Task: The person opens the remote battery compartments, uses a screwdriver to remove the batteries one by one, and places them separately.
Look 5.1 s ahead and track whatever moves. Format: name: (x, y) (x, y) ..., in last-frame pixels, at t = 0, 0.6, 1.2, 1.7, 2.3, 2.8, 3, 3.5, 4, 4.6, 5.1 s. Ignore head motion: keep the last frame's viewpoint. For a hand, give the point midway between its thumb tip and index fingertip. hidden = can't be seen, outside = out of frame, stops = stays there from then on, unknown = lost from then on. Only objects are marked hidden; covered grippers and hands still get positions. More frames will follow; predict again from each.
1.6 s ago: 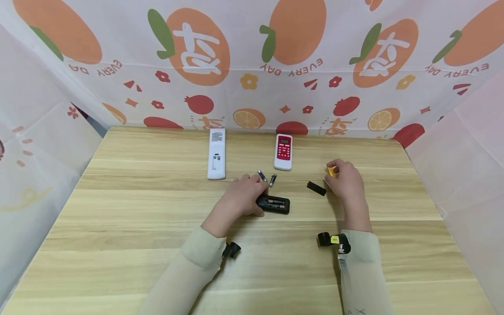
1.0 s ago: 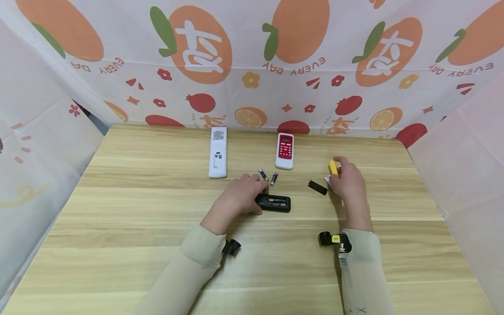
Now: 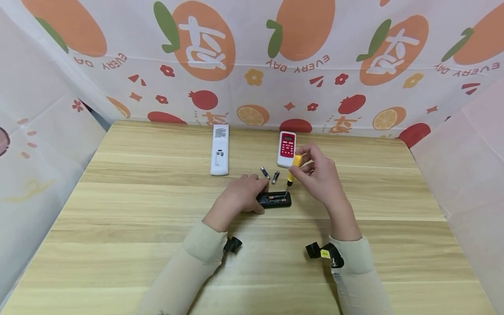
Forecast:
yellow screwdriver: (293, 173) (296, 192) (295, 193) (288, 199) (295, 193) (299, 189) (297, 190) (290, 190) (290, 189) (290, 180) (291, 179)
black and gold battery: (277, 197) (277, 197) (277, 197) (275, 197) (276, 194) (278, 193) (278, 192) (274, 186) stops
right hand: (280, 161) (284, 193) (283, 194) (274, 199) (281, 195) (288, 191) (286, 191) (277, 192) (273, 192) (271, 181) (273, 181)

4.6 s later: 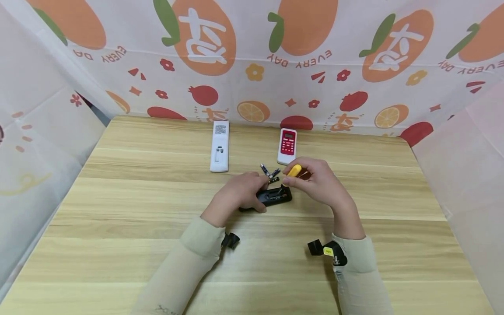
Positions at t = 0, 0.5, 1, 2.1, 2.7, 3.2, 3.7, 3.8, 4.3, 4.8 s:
yellow screwdriver: (290, 177) (291, 176) (291, 175) (288, 181) (293, 192) (293, 189) (297, 183) (307, 171) (304, 171) (302, 171)
black and gold battery: (278, 197) (278, 196) (278, 196) (278, 196) (277, 196) (276, 185) (289, 168) (290, 169) (289, 173) (287, 181)
right hand: (271, 178) (273, 177) (271, 177) (267, 185) (275, 197) (275, 194) (280, 184) (288, 173) stops

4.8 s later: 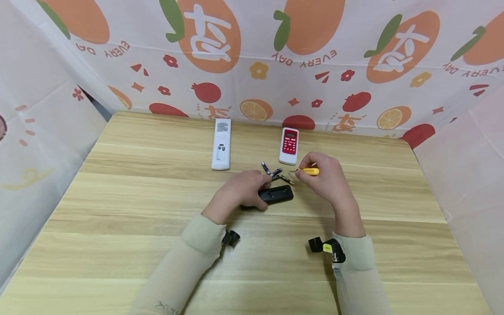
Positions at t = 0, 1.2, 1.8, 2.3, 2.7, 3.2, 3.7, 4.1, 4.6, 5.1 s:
black remote control: (269, 196) (286, 177) (264, 146) (268, 139) (267, 143) (270, 145) (267, 135) stops
yellow screwdriver: (304, 171) (320, 159) (322, 164) (326, 164) (329, 167) (332, 168) (348, 162) (352, 177) (355, 184) (356, 175)
left hand: (253, 201) (260, 172) (243, 147) (250, 140) (248, 143) (248, 144) (267, 140) (290, 149) (291, 149) (287, 146)
right hand: (287, 171) (312, 147) (309, 144) (308, 146) (309, 149) (313, 149) (331, 154) (336, 167) (337, 171) (338, 167)

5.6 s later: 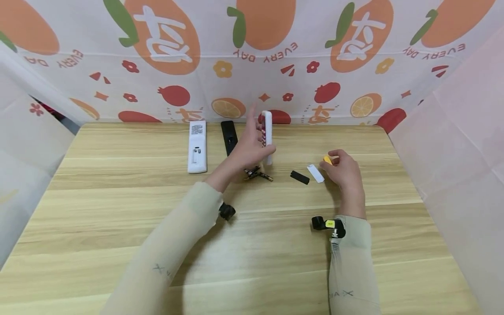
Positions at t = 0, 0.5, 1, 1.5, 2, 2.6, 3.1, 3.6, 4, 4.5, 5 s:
yellow screwdriver: (329, 164) (330, 169) (332, 176) (332, 176) (332, 176) (332, 176) hidden hidden hidden (323, 167) (316, 158)
red and white remote control: (267, 138) (250, 154) (248, 157) (250, 164) (247, 168) (247, 167) (245, 169) (243, 172) (243, 176) (245, 187) (243, 194)
square white battery cover: hidden (266, 165) (266, 165) (269, 164) (264, 163) (270, 163) (301, 154) (295, 167) stops
black and gold battery: hidden hidden hidden hidden hidden hidden (266, 167) (265, 170) (265, 175) (265, 187) (261, 192)
black and green battery: hidden hidden hidden hidden hidden (262, 166) (262, 167) (261, 171) (260, 176) (261, 187) (257, 192)
left hand: (253, 124) (237, 148) (231, 156) (242, 163) (243, 168) (241, 169) (240, 170) (239, 175) (239, 179) (240, 188) (235, 195)
right hand: (314, 159) (295, 145) (252, 151) (251, 155) (247, 157) (252, 158) (288, 156) (288, 169) (299, 163) (310, 163) (302, 150)

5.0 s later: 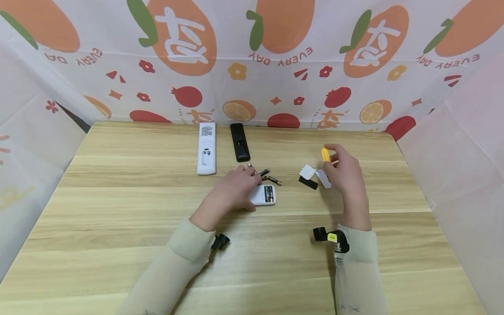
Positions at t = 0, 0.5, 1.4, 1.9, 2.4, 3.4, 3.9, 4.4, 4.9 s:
yellow screwdriver: (328, 162) (283, 168) (260, 166) (253, 180) (256, 175) (264, 161) (266, 168) (271, 167) (266, 162)
black and gold battery: (271, 194) (270, 190) (266, 185) (265, 184) (274, 179) stops
right hand: (313, 154) (272, 152) (248, 163) (235, 179) (241, 173) (253, 157) (254, 162) (260, 158) (255, 158)

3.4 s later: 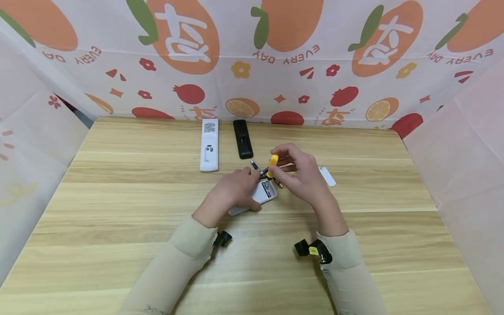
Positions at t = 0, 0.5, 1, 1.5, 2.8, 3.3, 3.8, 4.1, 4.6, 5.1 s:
yellow screwdriver: (271, 168) (272, 172) (277, 171) (272, 169) (258, 184) (264, 174) (260, 179) (260, 189) (261, 184) (265, 174)
right hand: (257, 160) (259, 165) (265, 162) (260, 161) (239, 184) (247, 172) (241, 180) (238, 192) (241, 186) (246, 173)

